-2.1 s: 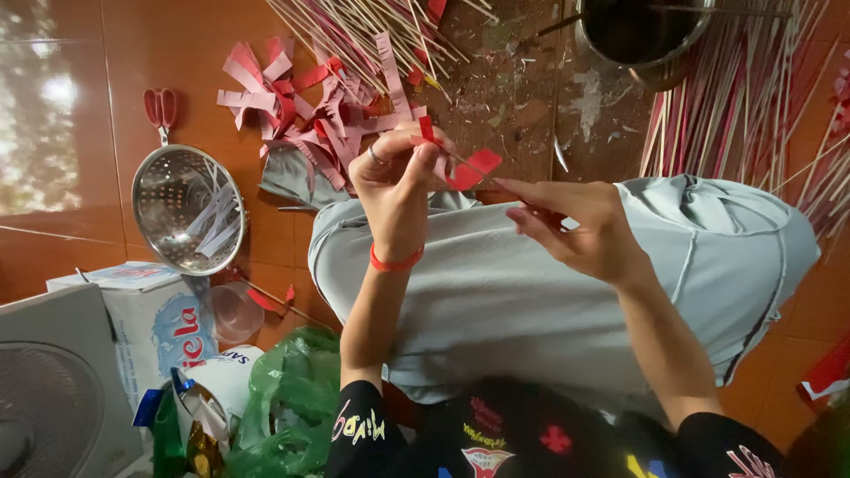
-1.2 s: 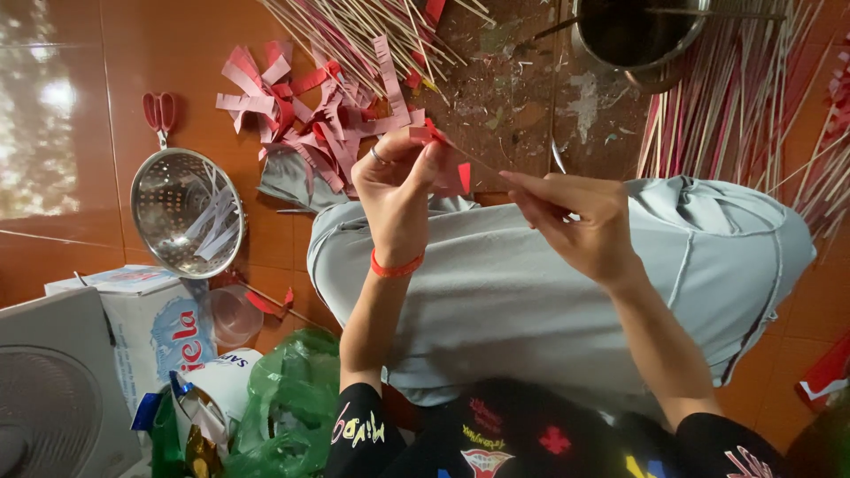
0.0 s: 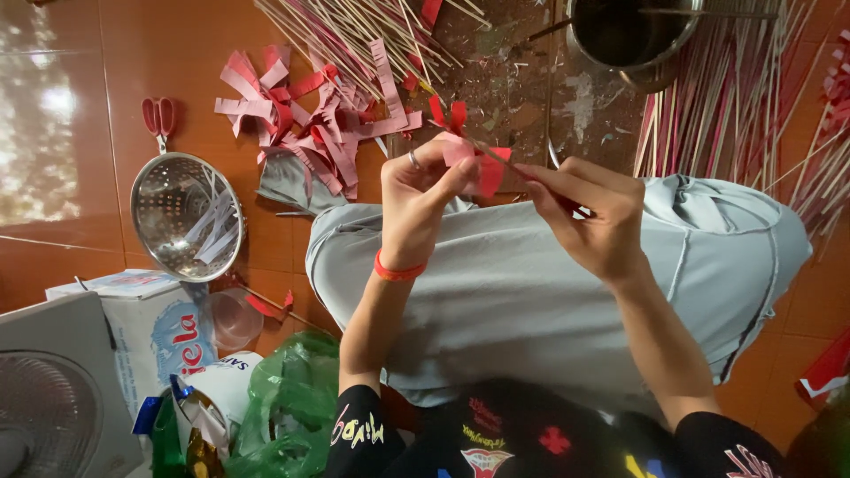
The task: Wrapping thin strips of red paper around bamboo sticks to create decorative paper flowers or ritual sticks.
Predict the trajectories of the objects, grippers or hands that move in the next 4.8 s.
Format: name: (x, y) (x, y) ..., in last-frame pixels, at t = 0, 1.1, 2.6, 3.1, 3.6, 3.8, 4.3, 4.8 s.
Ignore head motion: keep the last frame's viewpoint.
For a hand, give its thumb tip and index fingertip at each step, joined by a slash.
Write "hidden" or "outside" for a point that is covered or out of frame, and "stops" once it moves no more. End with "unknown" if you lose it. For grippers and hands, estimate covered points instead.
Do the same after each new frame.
thin bamboo stick: (505, 163) (503, 159) (504, 169) (501, 159) (497, 152) (492, 156) (478, 168) (479, 155)
red fringed paper strip: (467, 154) (462, 148) (453, 141) (448, 136) (443, 135) (443, 134) (431, 136) (423, 125)
left hand: (468, 163)/(471, 162) (473, 162)/(461, 128) (464, 153)/(466, 130) (458, 152)/(451, 126) (458, 147)/(461, 141) (453, 145)/(459, 147) (443, 145)/(446, 146) (449, 144)/(455, 136)
right hand: (531, 182)/(523, 161) (523, 182)/(522, 169) (537, 192)/(524, 200) (534, 183)/(521, 185) (534, 180)/(529, 163) (524, 183)/(522, 168) (525, 182)/(498, 191) (534, 179)/(519, 192)

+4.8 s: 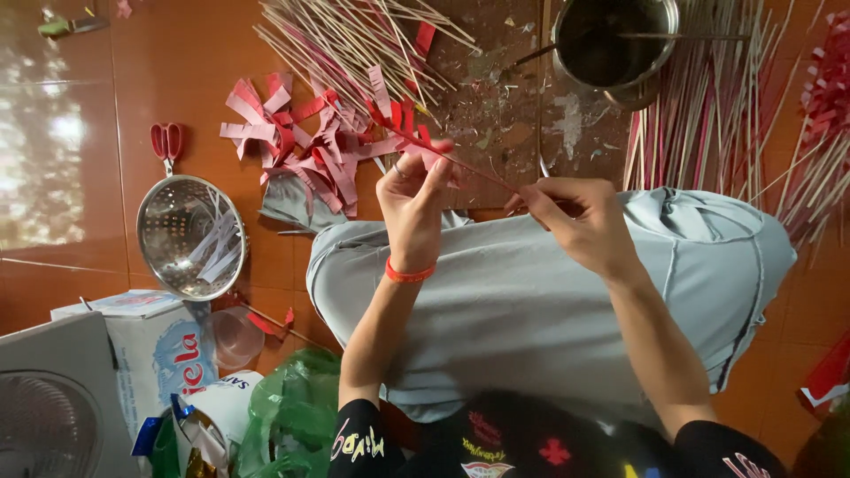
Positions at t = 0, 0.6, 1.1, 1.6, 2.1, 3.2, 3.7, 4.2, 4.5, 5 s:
thin bamboo stick: (473, 171) (475, 165) (481, 162) (476, 161) (472, 159) (477, 154) (484, 132) stops
red fringed paper strip: (420, 143) (420, 147) (423, 147) (415, 134) (407, 118) (428, 110) (442, 97) (444, 99) stops
left hand: (444, 161)/(450, 153) (444, 161)/(448, 164) (445, 161)/(448, 162) (437, 151)/(441, 151) (439, 149)/(442, 142) (471, 159)/(472, 157) (452, 150)/(467, 147) (459, 150)/(459, 152) (473, 159)/(477, 148) (483, 159)/(489, 145)
right hand: (525, 193)/(512, 206) (526, 190)/(522, 181) (527, 192)/(523, 172) (533, 185)/(514, 178) (521, 196)/(519, 201) (521, 194)/(519, 197) (533, 184)/(524, 184) (533, 182)/(526, 182) (533, 182)/(531, 176) (531, 178)/(533, 173)

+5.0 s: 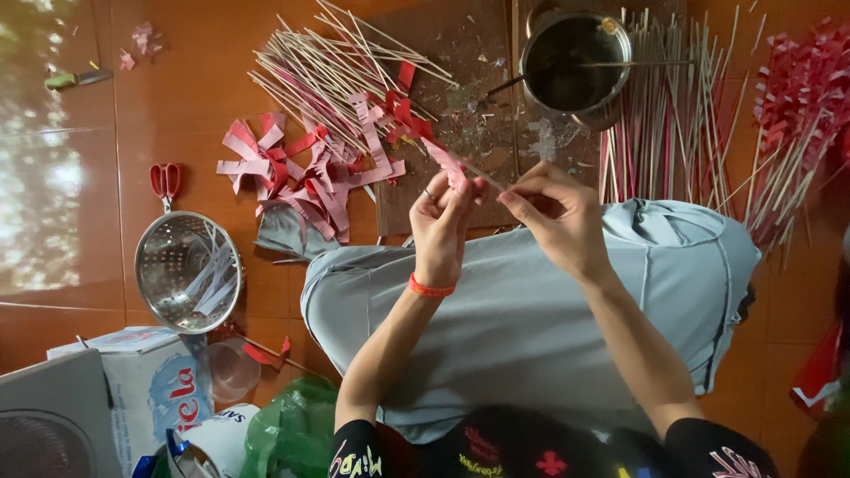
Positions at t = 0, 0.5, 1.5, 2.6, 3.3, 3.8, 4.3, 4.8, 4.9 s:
thin bamboo stick: (465, 163) (465, 163) (458, 163) (458, 160) (443, 143) (442, 141) (438, 142) stops
red fringed paper strip: (428, 137) (433, 133) (427, 133) (421, 126) (420, 90) (421, 91) (417, 91) stops
left hand: (461, 185)/(466, 173) (459, 191)/(467, 179) (470, 193)/(477, 175) (472, 185)/(473, 168) (446, 160)/(445, 143) (447, 160)/(446, 142) (440, 155)/(442, 139) stops
right hand: (504, 199)/(506, 194) (512, 192)/(509, 194) (497, 201)/(493, 190) (491, 200)/(497, 185) (556, 50)/(567, 97) (543, 67)/(555, 115) (583, 59)/(562, 84) (457, 163)/(440, 146) (457, 164)/(439, 145)

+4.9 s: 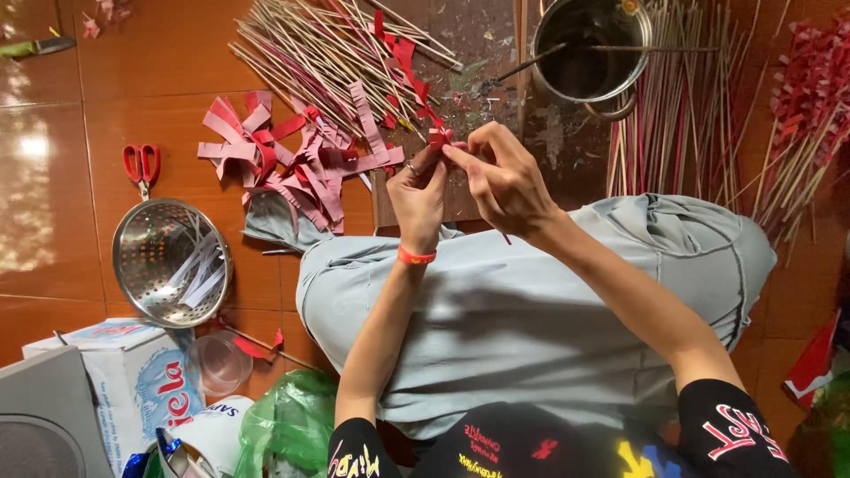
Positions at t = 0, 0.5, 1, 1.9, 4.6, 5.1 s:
thin bamboo stick: (438, 133) (426, 134) (423, 137) (420, 142) hidden hidden
red fringed paper strip: (414, 85) (382, 85) (376, 97) (362, 97) hidden hidden
left hand: (444, 158)/(442, 136) (427, 150)/(423, 127) (417, 149)/(417, 128) (417, 151)/(408, 129) (480, 162)/(434, 149) (480, 179)/(438, 164)
right hand: (468, 169)/(448, 147) (479, 149)/(472, 109) (457, 174)/(456, 122) (459, 175)/(466, 117) unknown

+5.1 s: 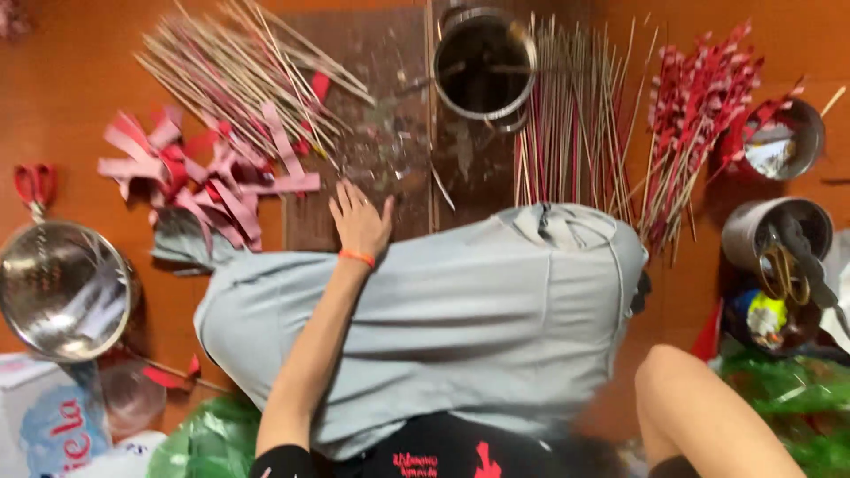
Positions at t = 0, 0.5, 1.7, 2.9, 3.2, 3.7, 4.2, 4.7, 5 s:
thin bamboo stick: hidden hidden (304, 82) (529, 164) (518, 129) (495, 173) (399, 244) (379, 230) (422, 255)
left hand: (391, 202)/(351, 187) (374, 197)/(342, 182) (318, 145)/(312, 150) (451, 264)/(453, 263) (446, 252)/(453, 261) (434, 240)/(451, 239) (368, 195)/(404, 193) (372, 206)/(394, 218) (421, 230)/(428, 239)

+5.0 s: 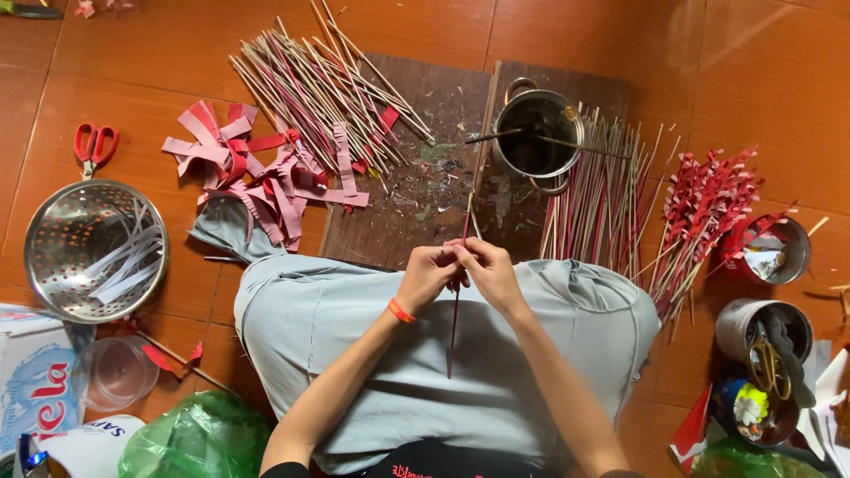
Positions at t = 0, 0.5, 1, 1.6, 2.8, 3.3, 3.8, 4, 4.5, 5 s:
thin bamboo stick: (460, 281) (494, 270) (514, 265) (511, 266) (513, 240) (546, 243) (510, 264) (507, 261) (524, 240) (499, 250)
pink and red fringed paper strip: hidden hidden hidden (378, 208) (469, 229) (500, 217) (441, 202) (439, 205) (465, 211) (458, 220)
left hand: (464, 258)/(468, 268) (430, 231)/(424, 235) (356, 210)/(354, 206) (382, 206)/(380, 196) (451, 223)/(454, 189) (434, 200)/(464, 246) (418, 185)/(428, 166) (419, 187)/(427, 171) (457, 219)/(459, 192) (443, 205)/(457, 192)
right hand: (460, 248)/(448, 247) (505, 225)/(481, 229) (523, 221)/(500, 228) (518, 220)/(495, 226) (479, 225)/(482, 203) (516, 219)/(526, 188) (472, 247)/(477, 216) (471, 245)/(475, 217) (487, 214)/(496, 182) (458, 233)/(473, 192)

